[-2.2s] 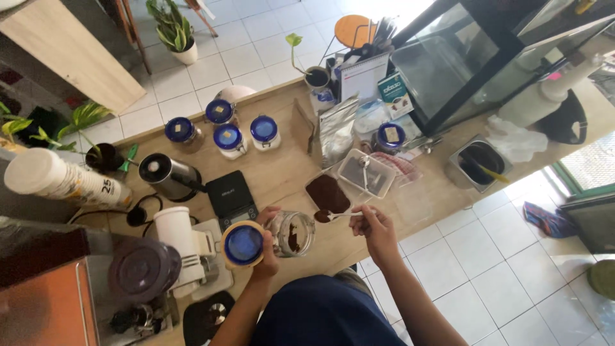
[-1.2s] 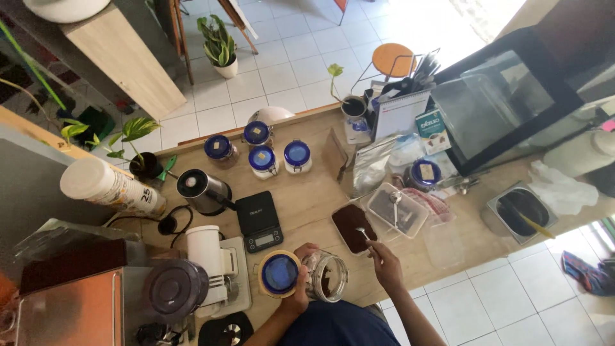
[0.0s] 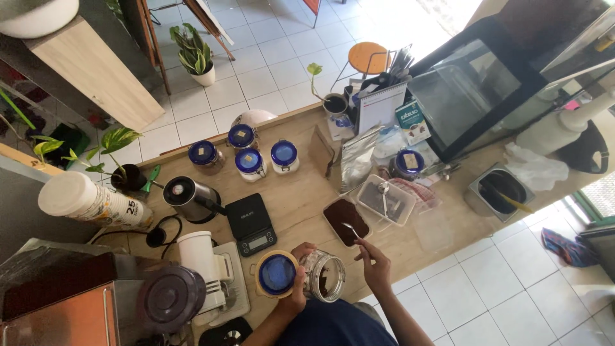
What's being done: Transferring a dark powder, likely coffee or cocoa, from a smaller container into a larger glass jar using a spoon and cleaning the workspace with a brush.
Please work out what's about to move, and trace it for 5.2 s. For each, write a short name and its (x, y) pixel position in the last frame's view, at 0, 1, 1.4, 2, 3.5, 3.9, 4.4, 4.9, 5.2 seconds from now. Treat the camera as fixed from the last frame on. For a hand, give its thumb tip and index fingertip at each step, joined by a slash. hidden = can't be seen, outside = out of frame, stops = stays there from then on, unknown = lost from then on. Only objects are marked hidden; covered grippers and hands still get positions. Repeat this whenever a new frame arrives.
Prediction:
glass jar with hinged blue lid: (319, 275) (348, 279) (384, 263) (419, 236) (332, 247) (316, 262) (317, 268) (320, 282) (322, 302)
small metal spoon: (357, 235) (390, 272) (404, 263) (421, 239) (381, 230) (370, 223) (358, 231) (359, 241) (364, 243)
left hand: (304, 269)/(311, 250) (330, 281)/(334, 254) (377, 274)/(369, 241) (419, 256)/(400, 219) (321, 249)/(317, 231) (301, 265)/(296, 242) (299, 267)/(300, 248) (300, 282)/(302, 262) (301, 300)/(303, 278)
right hand: (361, 250)/(359, 240) (421, 289)/(409, 283) (406, 275)/(398, 267) (433, 246)/(421, 243) (401, 216)/(390, 223) (383, 218)/(373, 221) (367, 242)/(361, 235) (366, 253)/(362, 246) (372, 257)/(368, 248)

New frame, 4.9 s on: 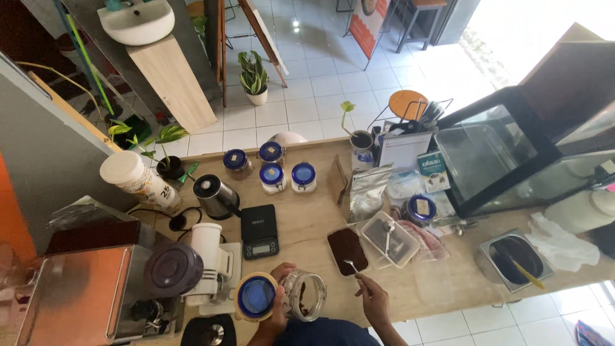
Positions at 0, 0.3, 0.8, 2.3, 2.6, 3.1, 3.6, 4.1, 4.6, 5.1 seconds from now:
glass jar with hinged blue lid: (301, 294) (299, 314) (296, 334) (340, 275) (345, 269) (343, 267) (335, 270) (323, 273) (304, 250) (303, 250)
small metal spoon: (356, 270) (361, 275) (365, 273) (357, 242) (356, 244) (359, 250) (354, 251) (363, 249) (383, 259) (329, 253)
left hand: (282, 288)/(290, 271) (279, 306)/(288, 287) (278, 325)/(289, 305) (323, 269)/(329, 253) (329, 263)/(333, 248) (328, 260)/(334, 246) (321, 261)/(329, 248) (307, 264)/(318, 249) (270, 243)/(294, 225) (290, 261)/(304, 234)
right hand: (360, 284)/(358, 277) (366, 290)/(365, 281) (374, 286)/(372, 277) (367, 256)/(361, 242) (367, 258)/(358, 244) (367, 257)/(362, 252) (362, 264)/(357, 258) (375, 262)/(370, 253) (400, 269)/(394, 265) (331, 265)/(325, 258)

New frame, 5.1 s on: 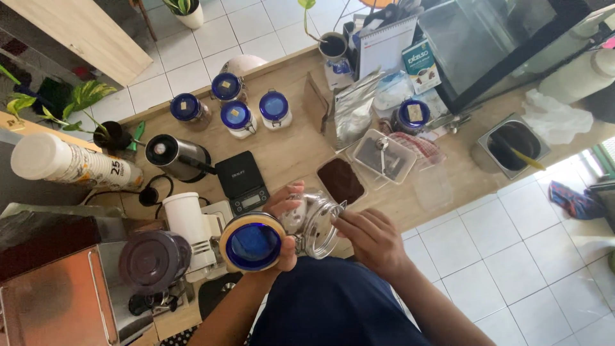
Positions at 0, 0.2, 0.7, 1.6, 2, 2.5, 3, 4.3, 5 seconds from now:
glass jar with hinged blue lid: (307, 224) (305, 221) (307, 215) (291, 217) (295, 223) (297, 222) (306, 233) (317, 230) (314, 221)
small metal spoon: (335, 215) (330, 222) (337, 215) (361, 194) (354, 193) (319, 217) (320, 229) (329, 224) (341, 229)
left hand: (296, 242)/(303, 203) (297, 240)/(301, 203) (302, 227)/(299, 197) (274, 201)/(280, 191) (274, 204)/(288, 199) (278, 205)/(291, 203) (289, 213)/(302, 213) (293, 222)/(292, 212) (333, 234)/(310, 199)
right hand: (340, 227)/(332, 221) (335, 226)/(327, 223) (345, 204)/(329, 216) (374, 195)/(365, 194) (359, 203)/(354, 196) (333, 224)/(327, 218) (327, 236)/(327, 211) (331, 227)/(336, 214) (353, 228)/(349, 224)

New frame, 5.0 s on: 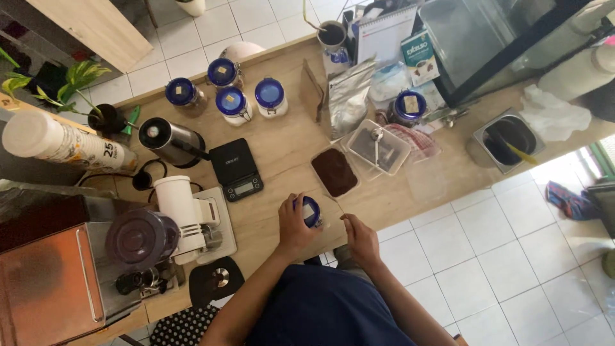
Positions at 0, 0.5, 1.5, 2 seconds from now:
small metal spoon: (333, 222) (324, 215) (362, 207) (364, 201)
right hand: (345, 222)/(342, 218) (335, 227)/(334, 227) (371, 215)/(370, 217) (365, 225)/(363, 213)

